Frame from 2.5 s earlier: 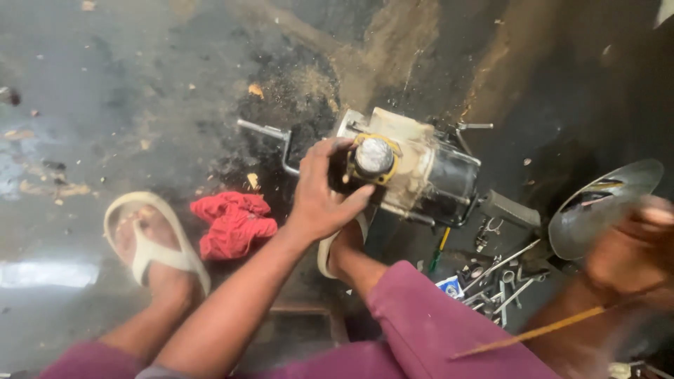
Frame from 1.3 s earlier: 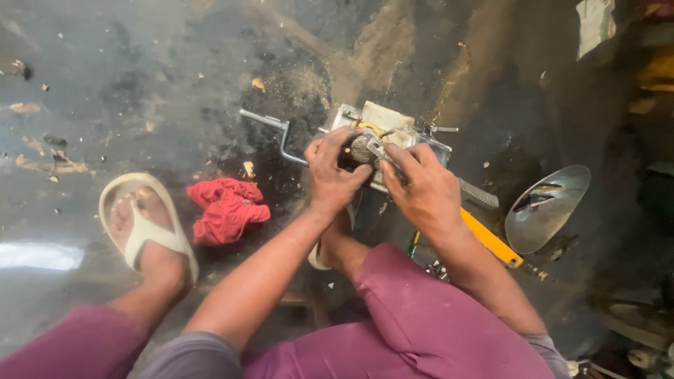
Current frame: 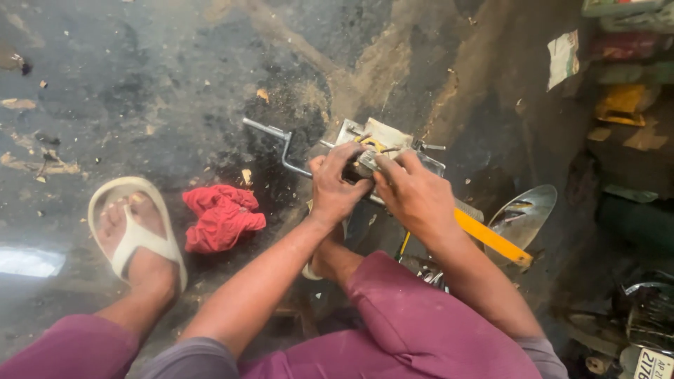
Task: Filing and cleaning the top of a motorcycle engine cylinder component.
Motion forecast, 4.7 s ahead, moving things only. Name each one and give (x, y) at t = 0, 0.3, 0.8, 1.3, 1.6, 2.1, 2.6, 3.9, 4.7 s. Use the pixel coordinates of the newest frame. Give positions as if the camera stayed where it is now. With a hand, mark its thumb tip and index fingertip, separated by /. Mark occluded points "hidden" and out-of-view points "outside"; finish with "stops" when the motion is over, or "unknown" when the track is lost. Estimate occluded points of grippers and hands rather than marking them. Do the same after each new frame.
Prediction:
orange and black hacksaw blade: (453, 213) (455, 213) (463, 211) (463, 211) (468, 215) (465, 219) (464, 219) (454, 222) (462, 226)
left hand: (371, 180)/(364, 147) (373, 180)/(365, 147) (371, 180)/(363, 147) (372, 178)/(364, 145) (372, 179)/(363, 145) (373, 177)/(364, 144) (373, 177)/(363, 144) (303, 129)/(296, 129) (377, 176)/(368, 139)
right hand: (381, 179)/(385, 158) (384, 175)/(389, 155) (385, 176)/(388, 155) (387, 174)/(391, 154) (384, 175)/(389, 157) (383, 174)/(388, 155) (383, 171)/(389, 153) (432, 222)/(437, 196) (395, 188)/(398, 163)

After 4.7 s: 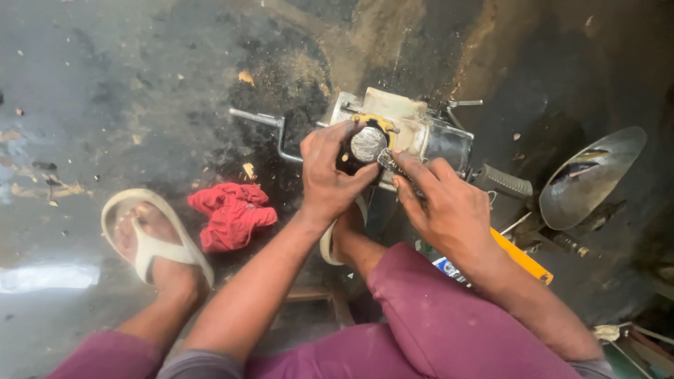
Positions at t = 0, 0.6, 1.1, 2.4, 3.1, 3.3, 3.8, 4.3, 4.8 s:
orange and black hacksaw blade: (487, 228) (473, 260) (455, 240) (483, 236) (476, 213) (489, 221) (496, 231) (525, 211) (542, 218)
left hand: (377, 168)/(357, 127) (369, 167)/(355, 128) (371, 171)/(352, 132) (369, 168)/(356, 131) (369, 169)/(355, 131) (369, 169)/(356, 130) (350, 168)/(327, 133) (236, 105)/(234, 132) (289, 134)/(276, 121)
right hand: (397, 185)/(398, 154) (383, 194)/(387, 163) (386, 185)/(389, 157) (386, 180)/(388, 149) (381, 174)/(382, 144) (384, 174)/(386, 143) (399, 184)/(399, 151) (497, 214)/(512, 200) (510, 204)/(523, 183)

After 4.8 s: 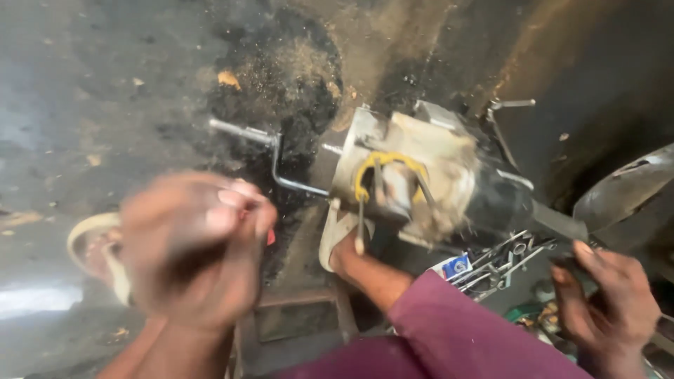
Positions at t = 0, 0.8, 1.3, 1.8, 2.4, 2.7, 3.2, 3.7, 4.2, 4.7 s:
orange and black hacksaw blade: (600, 300) hidden outside hidden outside (666, 208) (600, 169) (572, 156) (608, 189) (613, 199)
left hand: (271, 231)/(250, 221) outside outside outside (368, 347)/(340, 310) (387, 239)/(351, 204) (386, 230)/(353, 192) (385, 227)/(363, 184) stops
right hand: (557, 266)/(582, 249) outside outside unknown

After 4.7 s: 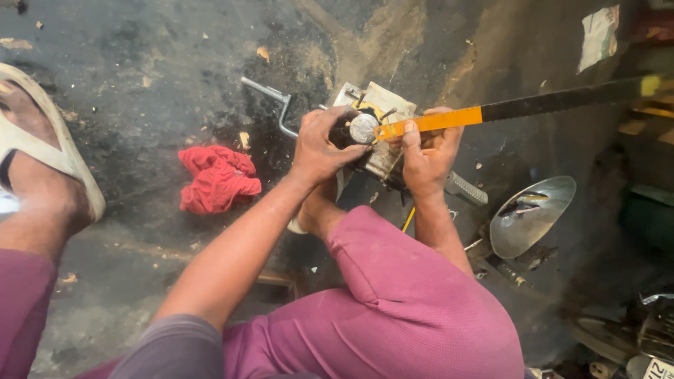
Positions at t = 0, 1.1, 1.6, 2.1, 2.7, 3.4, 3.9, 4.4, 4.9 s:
orange and black hacksaw blade: (481, 114) (464, 116) (444, 109) (461, 132) (439, 132) (431, 142) (452, 146) (450, 152) (443, 132)
right hand: (407, 127)/(427, 113) (400, 123)/(419, 110) (391, 127)/(408, 109) (394, 131)/(414, 121) (383, 132)/(403, 121) (381, 128)/(399, 121) (386, 126)/(408, 119) (388, 125)/(403, 120) (384, 123)/(400, 116)

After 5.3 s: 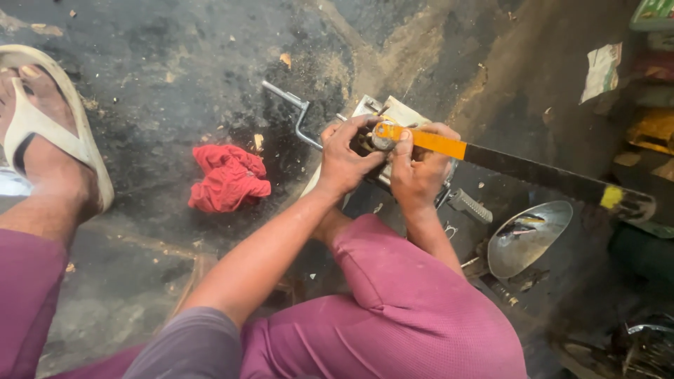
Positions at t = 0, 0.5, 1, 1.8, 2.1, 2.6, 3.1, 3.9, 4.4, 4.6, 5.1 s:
orange and black hacksaw blade: (464, 152) (470, 136) (472, 153) (475, 149) (494, 158) (488, 125) (487, 122) (482, 121) (492, 125) (493, 127) (502, 122)
right hand: (407, 134)/(428, 127) (408, 131)/(427, 124) (404, 139)/(425, 129) (417, 143)/(438, 134) (418, 139)/(439, 132) (425, 135)/(442, 123) (419, 137)/(437, 124) (423, 134)/(440, 120) (421, 138)/(439, 125) (424, 137)/(443, 125) (433, 131)/(450, 119)

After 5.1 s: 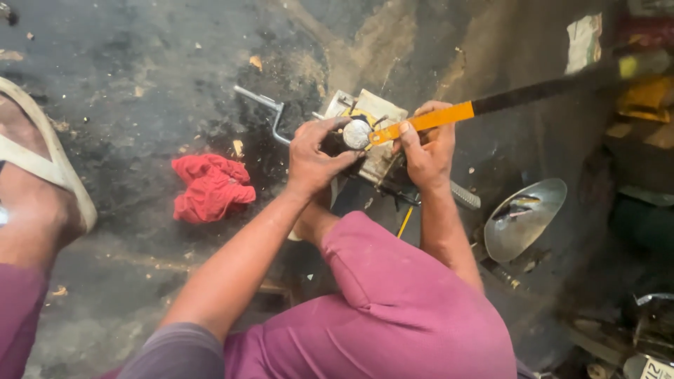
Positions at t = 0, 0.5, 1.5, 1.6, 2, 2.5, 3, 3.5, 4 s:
orange and black hacksaw blade: (472, 108) (469, 98) (462, 192) (467, 212) (472, 188) (504, 115) (466, 104) (456, 103) (456, 97)
left hand: (356, 155)/(345, 121) (353, 153)/(344, 119) (394, 212)/(386, 212) (406, 229)/(395, 232) (398, 182)/(394, 227) (358, 159)/(351, 120) stops
right hand: (404, 123)/(421, 109) (399, 124)/(413, 109) (493, 195)/(517, 202) (505, 194)/(529, 191) (494, 166)/(499, 157) (413, 157)/(419, 142) (387, 136)/(398, 126) stops

